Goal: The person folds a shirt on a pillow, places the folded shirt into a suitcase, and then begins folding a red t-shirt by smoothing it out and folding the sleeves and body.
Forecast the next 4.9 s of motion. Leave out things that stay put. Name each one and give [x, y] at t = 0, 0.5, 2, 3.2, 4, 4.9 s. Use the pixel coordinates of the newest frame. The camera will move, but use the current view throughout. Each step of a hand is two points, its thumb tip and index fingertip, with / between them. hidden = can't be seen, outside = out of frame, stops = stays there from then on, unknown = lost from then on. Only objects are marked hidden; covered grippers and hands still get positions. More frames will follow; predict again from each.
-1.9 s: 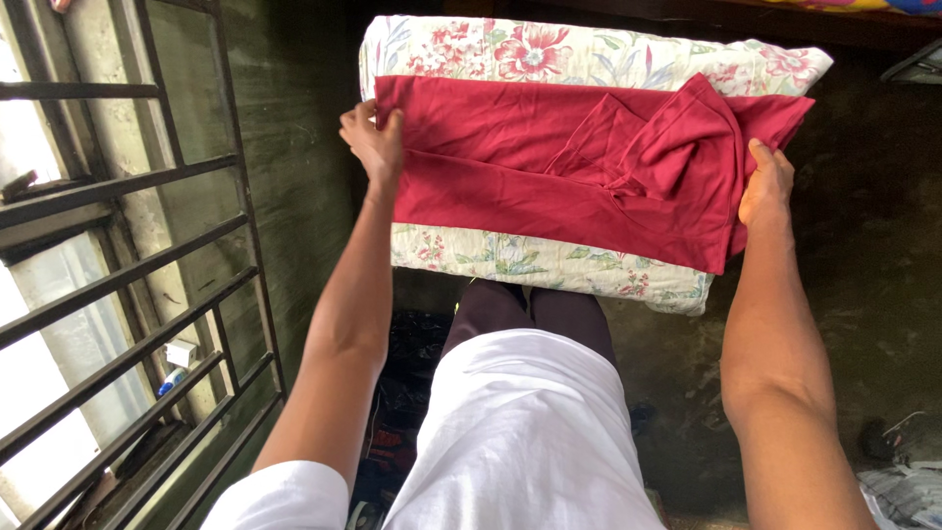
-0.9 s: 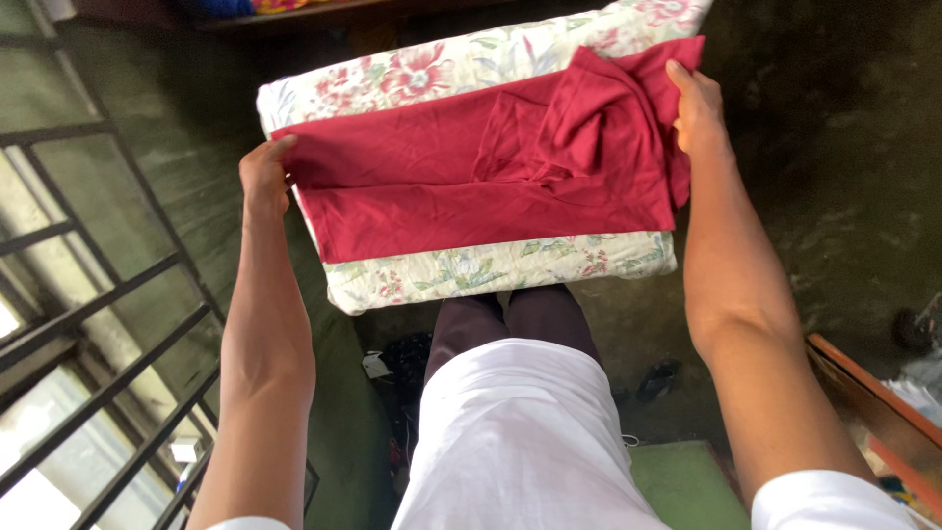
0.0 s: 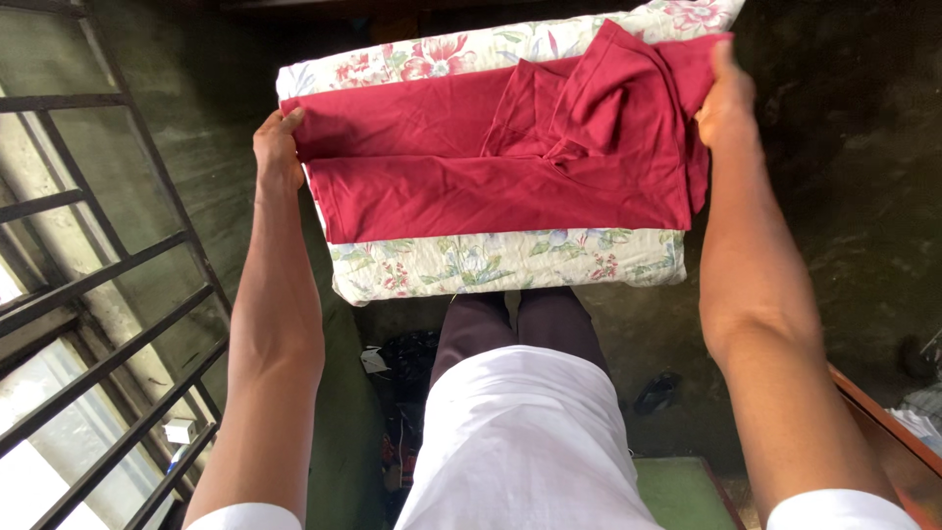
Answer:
red t-shirt: [508, 150] [499, 158] [515, 171] [517, 193] [522, 188] [514, 200]
left hand: [297, 109]/[303, 102] [307, 152]/[288, 150] [352, 260]/[342, 266] [352, 282]/[353, 280] [333, 196]/[315, 187] [321, 153]/[325, 153]
right hand: [734, 37]/[712, 46] [675, 105]/[688, 105] [678, 244]/[687, 243] [691, 263]/[701, 254] [690, 134]/[701, 132] [702, 101]/[704, 110]

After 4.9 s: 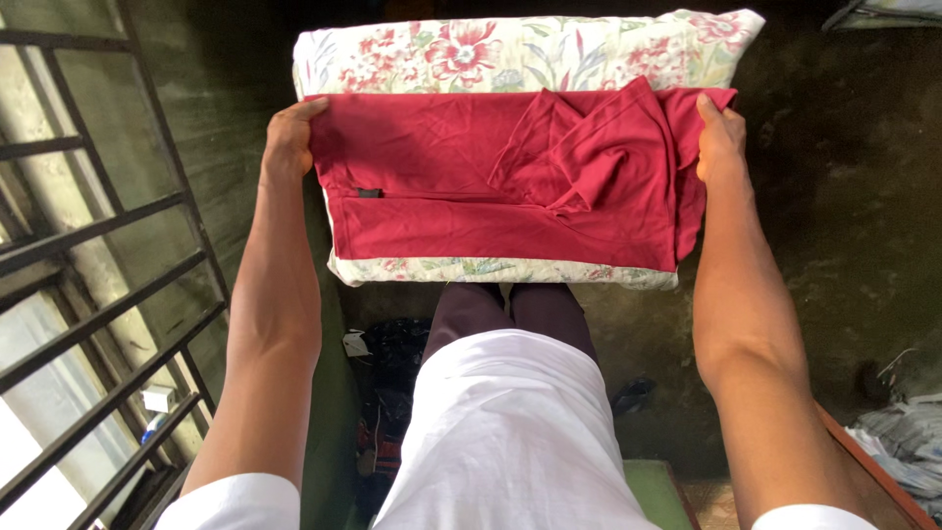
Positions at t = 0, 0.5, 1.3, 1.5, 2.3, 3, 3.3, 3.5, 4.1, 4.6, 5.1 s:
red t-shirt: [508, 177] [509, 169] [509, 154] [502, 155] [506, 160] [509, 169] [510, 181] [509, 179] [500, 175] stops
left hand: [319, 103]/[322, 106] [310, 90]/[318, 91] [315, 91]/[314, 86] [329, 144]/[312, 141] [357, 138]/[353, 112] [516, 220]/[518, 202] [491, 175]/[485, 171] [503, 178]/[506, 177] [455, 182]/[454, 186] [381, 177]/[386, 179] [367, 174]/[366, 179]
right hand: [701, 98]/[702, 108] [699, 86]/[722, 107] [699, 89]/[697, 96] [642, 117]/[686, 122] [640, 141]/[638, 143] [615, 273]/[600, 264] [658, 149]/[675, 143] [652, 134]/[649, 148] [642, 158]/[632, 158] [674, 144]/[673, 145] [642, 179]/[647, 179]

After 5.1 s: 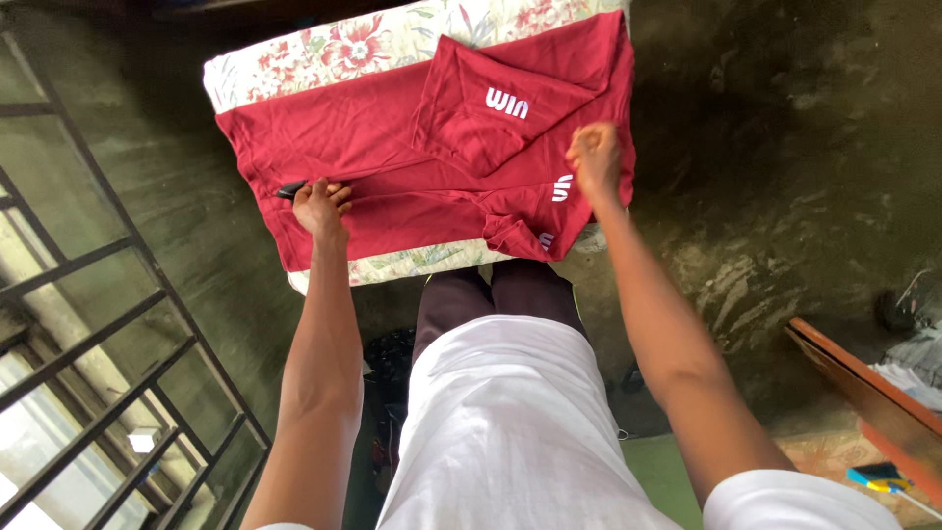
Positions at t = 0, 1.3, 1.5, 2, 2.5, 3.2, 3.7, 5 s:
left hand: [319, 177]/[319, 182] [355, 163]/[348, 169] [295, 171]/[285, 180] [275, 181]/[251, 182] [294, 220]/[262, 201] [295, 219]/[280, 204] [287, 222]/[277, 217] [286, 245]/[281, 235]
right hand: [579, 132]/[584, 132] [565, 100]/[585, 101] [554, 104]/[563, 116] [554, 122]/[550, 130] [532, 259]/[536, 211] [586, 115]/[591, 110] [594, 124]/[589, 115] [610, 195]/[627, 191]

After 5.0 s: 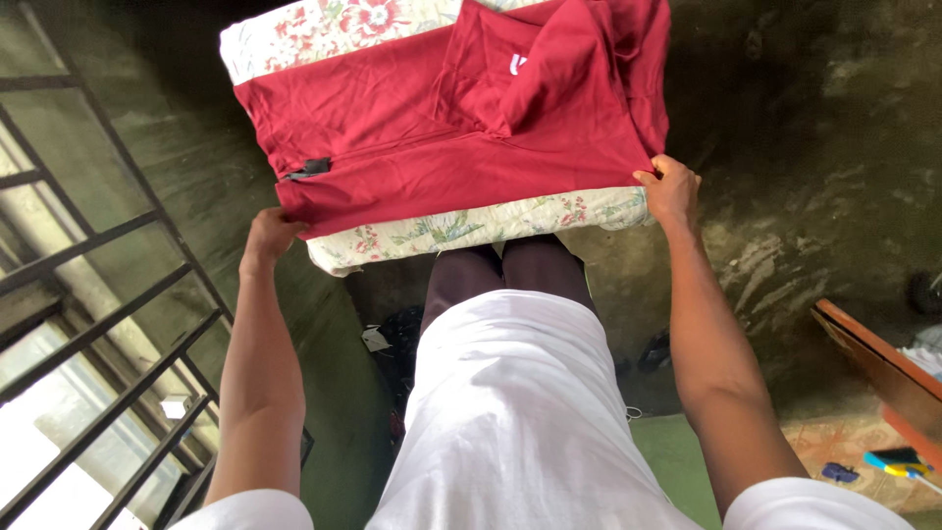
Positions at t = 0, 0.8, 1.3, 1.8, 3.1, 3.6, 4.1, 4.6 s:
red t-shirt: [464, 118] [450, 108] [445, 115] [452, 119] [464, 132] [474, 131] [474, 131] [459, 128]
left hand: [306, 220]/[301, 210] [272, 175]/[264, 165] [298, 205]/[287, 203] [309, 221]/[296, 223] [318, 234]/[313, 237] [410, 189]/[386, 159] [454, 136]/[445, 121] [505, 84]/[504, 98]
right hand: [634, 173]/[652, 169] [590, 88]/[598, 86] [609, 136]/[632, 127] [625, 181]/[641, 180] [641, 192]/[652, 183] [598, 171]/[603, 135] [572, 128]/[593, 95] [575, 104]/[604, 67]

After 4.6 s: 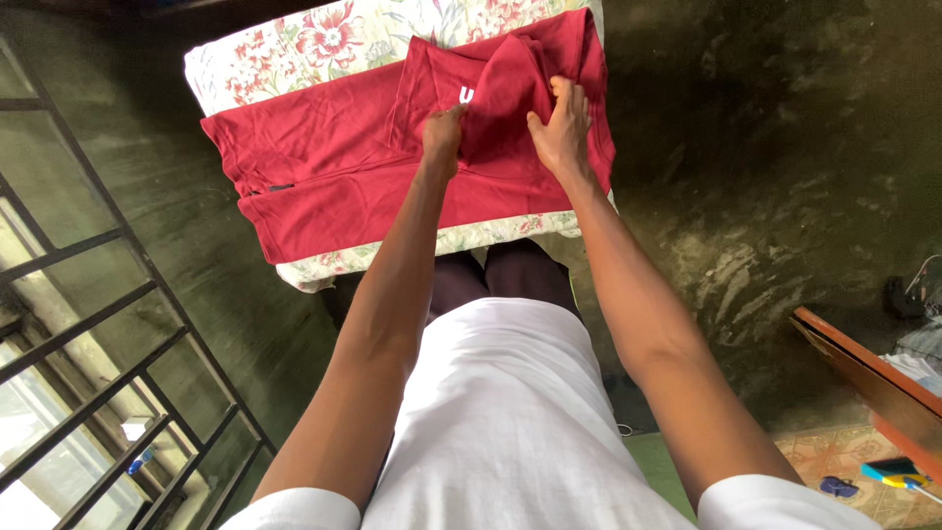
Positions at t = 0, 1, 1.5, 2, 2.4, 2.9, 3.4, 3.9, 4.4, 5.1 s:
left hand: [463, 100]/[462, 114] [453, 78]/[455, 69] [472, 61]/[473, 49] [515, 223]/[533, 209] [482, 173]/[483, 175] [463, 170]/[466, 171] [463, 173]/[460, 171] [476, 168]/[474, 173] [474, 171]/[476, 169] [466, 213]/[456, 209]
right hand: [531, 117]/[555, 80] [509, 180]/[524, 136] [511, 174]/[527, 136] [588, 135]/[559, 144] [574, 165]/[569, 175] [579, 170]/[571, 170] [547, 145]/[571, 158] [554, 131]/[563, 137] [554, 134]/[563, 148] [530, 198]/[530, 206]

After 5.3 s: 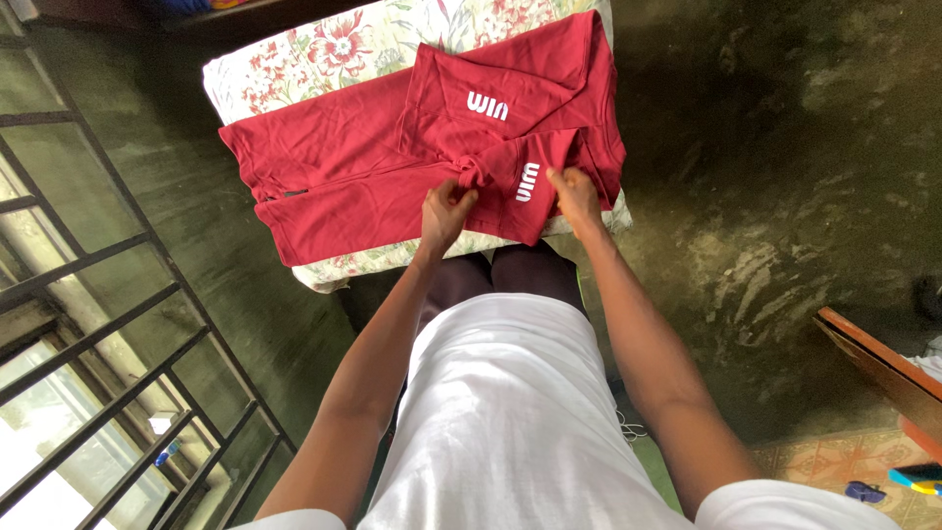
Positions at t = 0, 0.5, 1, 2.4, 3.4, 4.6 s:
left hand: [475, 196]/[463, 194] [462, 160]/[464, 169] [473, 159]/[472, 170] [466, 180]/[450, 161] [424, 218]/[403, 176] [275, 189]/[258, 166]
right hand: [547, 172]/[556, 189] [573, 137]/[570, 138] [570, 138]/[567, 137] [544, 165]/[564, 144] [514, 202]/[528, 156] [341, 216]/[347, 188]

